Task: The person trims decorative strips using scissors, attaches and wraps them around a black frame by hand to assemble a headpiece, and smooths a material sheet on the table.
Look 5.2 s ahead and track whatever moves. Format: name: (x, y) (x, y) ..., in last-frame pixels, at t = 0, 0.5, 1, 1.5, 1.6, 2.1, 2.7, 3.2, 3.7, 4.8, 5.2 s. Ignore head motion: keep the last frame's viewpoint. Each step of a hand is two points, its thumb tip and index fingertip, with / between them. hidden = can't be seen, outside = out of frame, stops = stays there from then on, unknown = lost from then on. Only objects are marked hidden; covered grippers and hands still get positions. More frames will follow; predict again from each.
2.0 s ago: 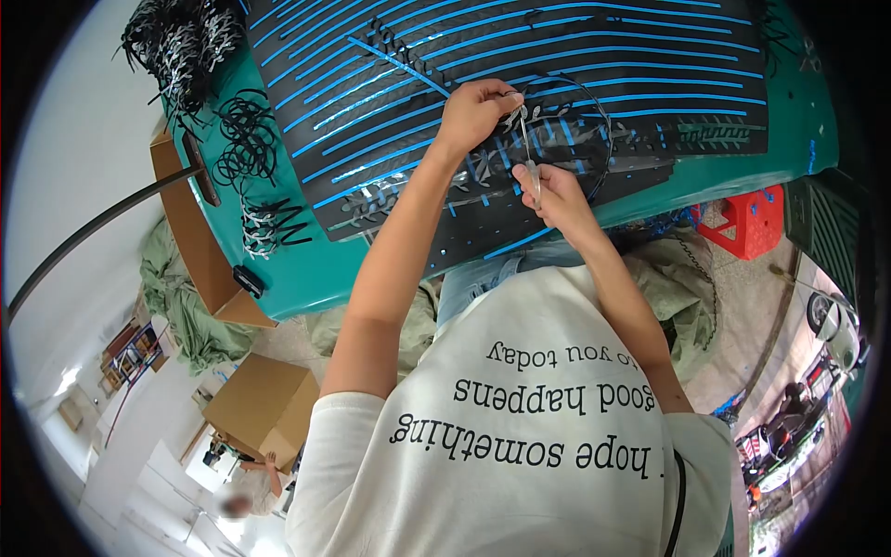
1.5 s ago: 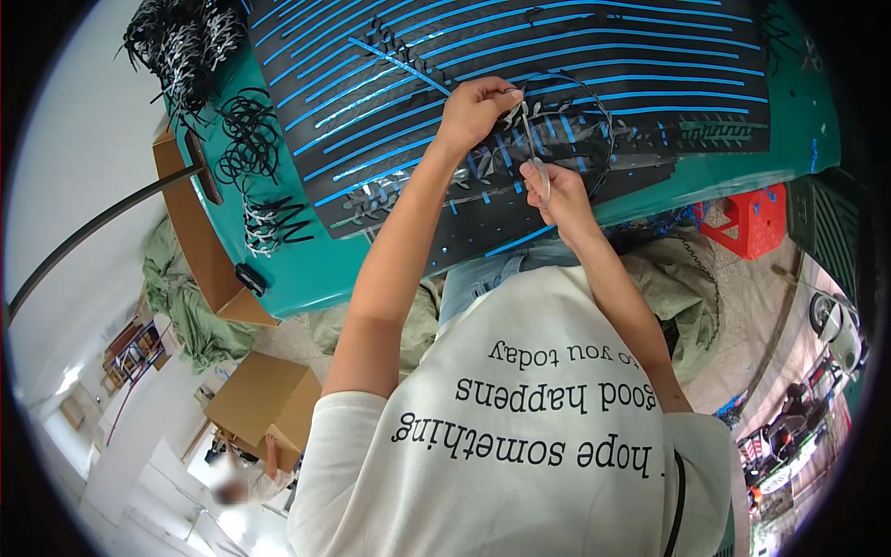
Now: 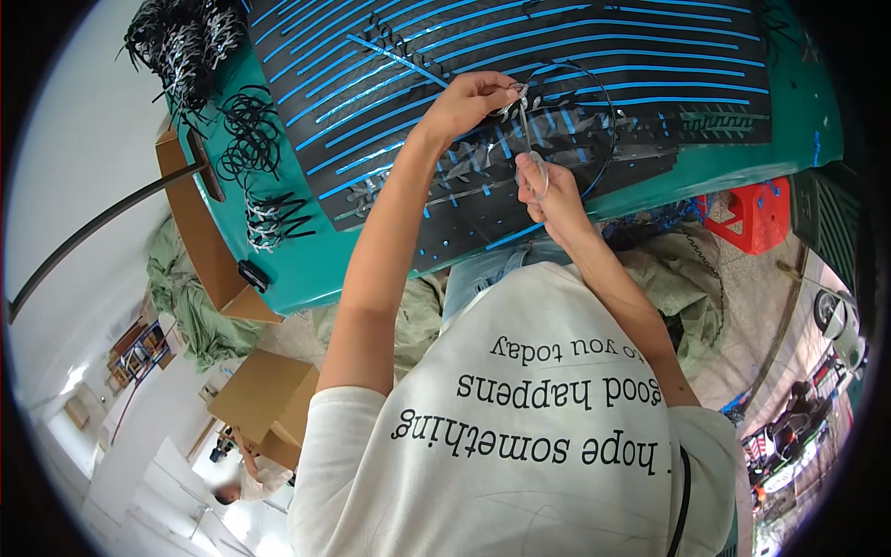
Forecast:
clear-handled scissors: (532, 150) (499, 92) (521, 85) (535, 102) (543, 119) (556, 152) (544, 321) (560, 341) (560, 340) (569, 349) (508, 299)
black leaf-patterned decorative strip: (529, 102) (492, 62) (511, 61) (515, 81) (513, 91) (551, 174) (535, 308) (539, 321) (543, 326) (529, 328) (520, 322)
blue backing strip: (418, 70) (409, 42) (444, 44) (449, 66) (450, 74) (487, 151) (508, 285) (518, 311) (524, 317) (511, 323) (499, 314)
left hand: (516, 95)/(518, 93) (488, 56)/(491, 55) (505, 59)/(508, 57) (507, 81)/(509, 81) (508, 90)/(510, 90) (546, 179)/(543, 175) (535, 304)/(537, 306) (538, 320)/(541, 320) (545, 327)/(548, 326) (527, 327)/(533, 327) (522, 324)/(524, 327)
right hand: (523, 157)/(526, 185) (494, 98)/(499, 125) (522, 86)/(525, 107) (533, 109)/(548, 122) (539, 123)/(552, 135) (566, 163)/(568, 151) (550, 318)/(551, 315) (557, 345)/(563, 354) (555, 345)/(568, 353) (566, 362)/(577, 360) (518, 308)/(517, 296)

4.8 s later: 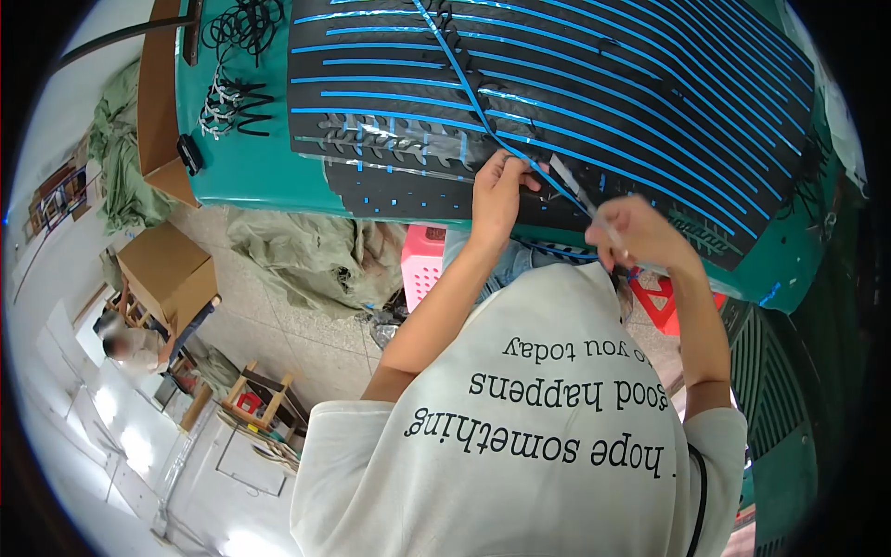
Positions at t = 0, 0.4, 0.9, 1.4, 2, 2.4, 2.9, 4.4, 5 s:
clear-handled scissors: (594, 214) (502, 104) (530, 180) (454, 232) (432, 222) (415, 232) (419, 228) (421, 247) (423, 247)
black leaf-patterned decorative strip: (526, 159) (508, 150) (463, 161) (414, 175) (381, 163) (379, 177) (375, 188) (386, 198) (389, 199)
blue backing strip: (497, 139) (477, 122) (455, 144) (409, 161) (362, 134) (366, 165) (364, 176) (374, 186) (377, 187)
left hand: (525, 155)/(532, 161) (514, 151)/(510, 164) (469, 166)/(475, 175) (422, 187)/(431, 202) (396, 173)/(369, 170) (374, 180)/(373, 181) (370, 191)/(378, 193) (385, 206)/(393, 210) (387, 209)/(398, 211)
right hand: (585, 238)/(601, 243) (514, 123)/(521, 103) (516, 200)/(533, 214) (438, 253)/(474, 263) (420, 244)/(461, 245) (402, 251)/(439, 263) (405, 248)/(437, 263) (401, 264)/(434, 279) (407, 262)/(437, 279)

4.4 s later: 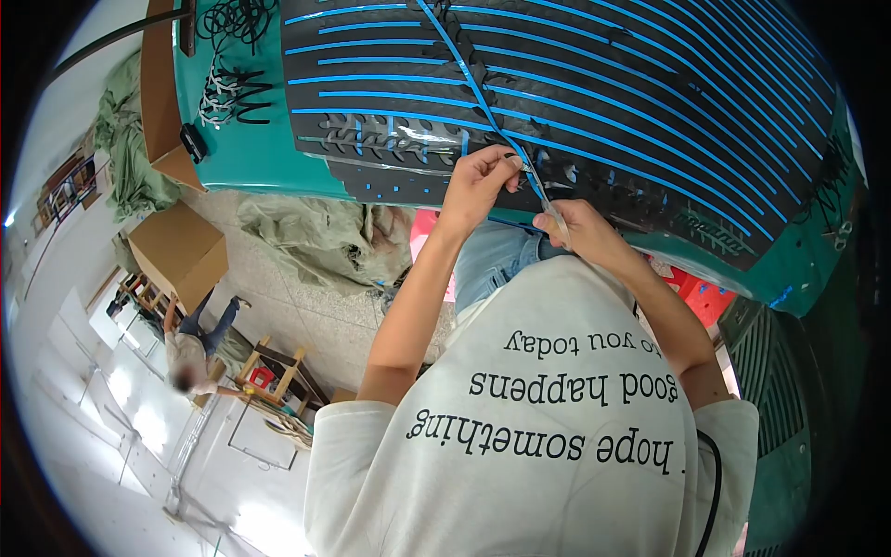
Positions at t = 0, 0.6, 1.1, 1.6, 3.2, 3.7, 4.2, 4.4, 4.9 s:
clear-handled scissors: (548, 206) (554, 206) (558, 207) (567, 220) (600, 189) (609, 187) (615, 182) (676, 206) (686, 68)
black leaf-patterned decorative strip: (518, 153) (521, 155) (523, 161) (524, 155) (566, 151) (574, 149) (563, 149) (593, 158) (603, 154)
blue backing strip: (505, 139) (508, 141) (510, 145) (512, 140) (553, 139) (561, 138) (551, 141) (581, 143) (593, 147)
left hand: (518, 161)/(524, 166) (520, 164)/(527, 168) (523, 168)/(529, 170) (529, 162)/(526, 175) (568, 158)/(572, 169) (574, 156)/(578, 168) (581, 158)/(584, 171) (601, 165)/(599, 175) (612, 177)/(606, 173)
right hand: (533, 221)/(554, 238) (542, 220)/(561, 238) (549, 227)/(569, 237) (551, 246)/(582, 256) (594, 199)/(614, 226) (599, 200)/(624, 219) (615, 204)/(642, 218) (674, 214)/(686, 217) (684, 94)/(689, 87)

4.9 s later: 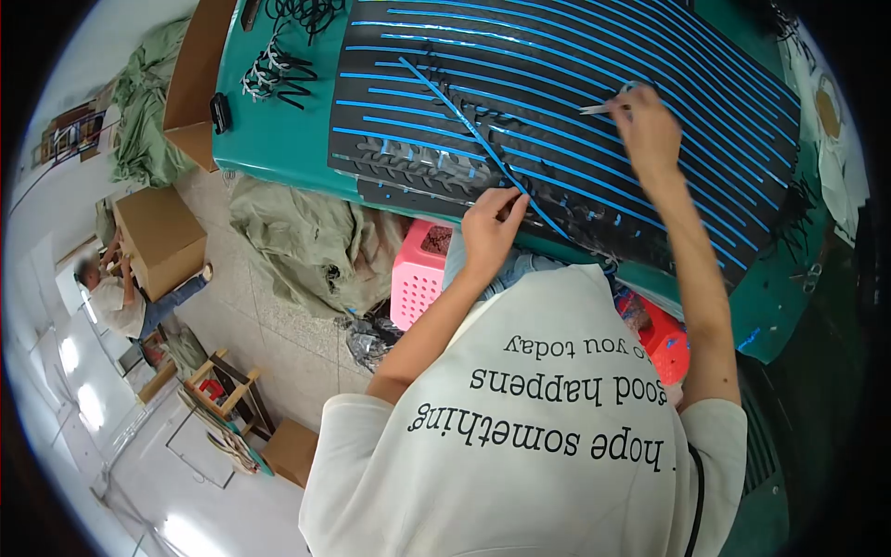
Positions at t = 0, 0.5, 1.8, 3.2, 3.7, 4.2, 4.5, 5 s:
clear-handled scissors: (617, 103) (549, 145) stops
black leaf-patterned decorative strip: (517, 181) (522, 155) (486, 168) (499, 122) (492, 133) (434, 131) (428, 139) (473, 209)
blue backing strip: (507, 173) (503, 135) (517, 260) (485, 117) (476, 129) (442, 133) (393, 130) (495, 196)
left hand: (523, 204)/(518, 200) (515, 177)/(521, 160) (419, 124)/(424, 103) (379, 115)/(386, 117) (354, 132)/(361, 136) (350, 124)/(358, 130) (347, 124)/(357, 127) (481, 174)/(475, 177)
right hand: (604, 120)/(612, 115) (536, 171)/(542, 171) (517, 251)/(532, 241) (382, 119)/(384, 113) (360, 144)/(368, 142) (370, 136)/(376, 129) (420, 145)/(427, 133) (546, 215)/(562, 196)

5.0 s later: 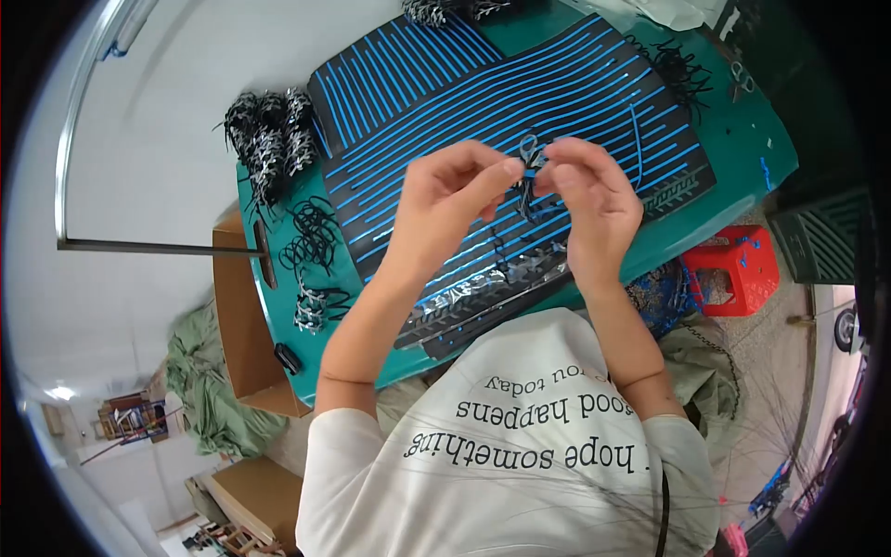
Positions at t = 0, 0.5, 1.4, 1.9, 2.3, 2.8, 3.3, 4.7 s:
black leaf-patterned decorative strip: (528, 195) (658, 130) (667, 136) (628, 104) (597, 77) (452, 81) (448, 13) (435, 252)
blue backing strip: (530, 177) (670, 217) (662, 138) (648, 127) (646, 166) (516, 178) (473, 129) (488, 211)
left hand: (512, 163)/(514, 176) (707, 10)/(700, 44) (656, 17)/(643, 38) outside/(527, 12) outside unknown
right hand: (560, 165)/(556, 151) (738, 50)/(720, 31) (670, 46)/(668, 29) (728, 133)/(714, 130) (701, 209)/(704, 198) (533, 270)/(534, 257) (487, 167)/(506, 132) (508, 235)/(511, 223)

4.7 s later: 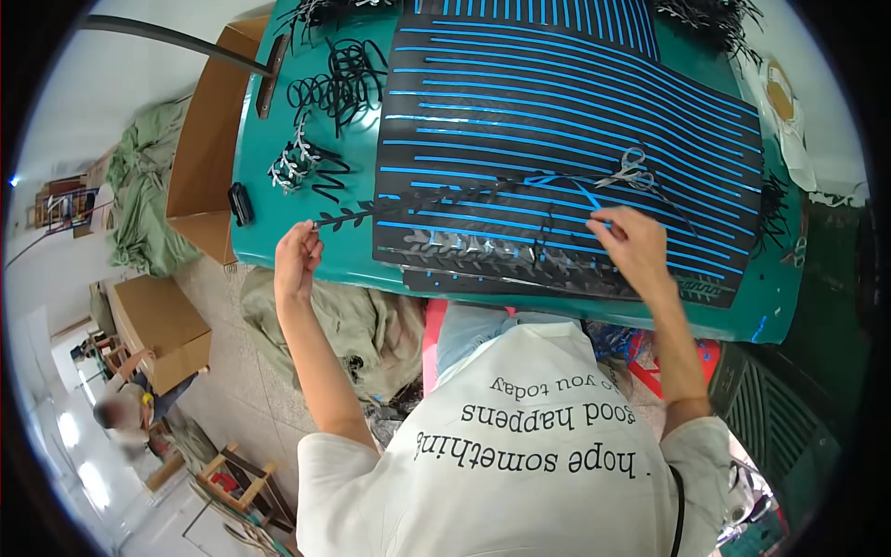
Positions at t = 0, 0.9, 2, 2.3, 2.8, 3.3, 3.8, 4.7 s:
black leaf-patterned decorative strip: (494, 188) (486, 195) (489, 183) (465, 177) (651, 305) (649, 388) (566, 235) (533, 192)
blue backing strip: (588, 195) (604, 192) (802, 316) (777, 353) hidden hidden hidden hidden
thin black offcut strip: hidden hidden hidden hidden hidden (610, 289) (563, 117) (594, 143)
left hand: (306, 222)/(306, 235) (286, 196)/(284, 208) (269, 182)/(276, 187) (276, 196)/(284, 205) (484, 406)/(501, 380) (489, 522)/(535, 538) (201, 243)/(192, 231) (375, 46)/outside
right hand: (592, 234)/(600, 224) (656, 193)/(664, 190) (841, 351)/(840, 358) (772, 321)/(767, 323) (628, 259)/(595, 244) (618, 268)/(562, 279) (598, 116)/(587, 113) (555, 154)/(551, 149)

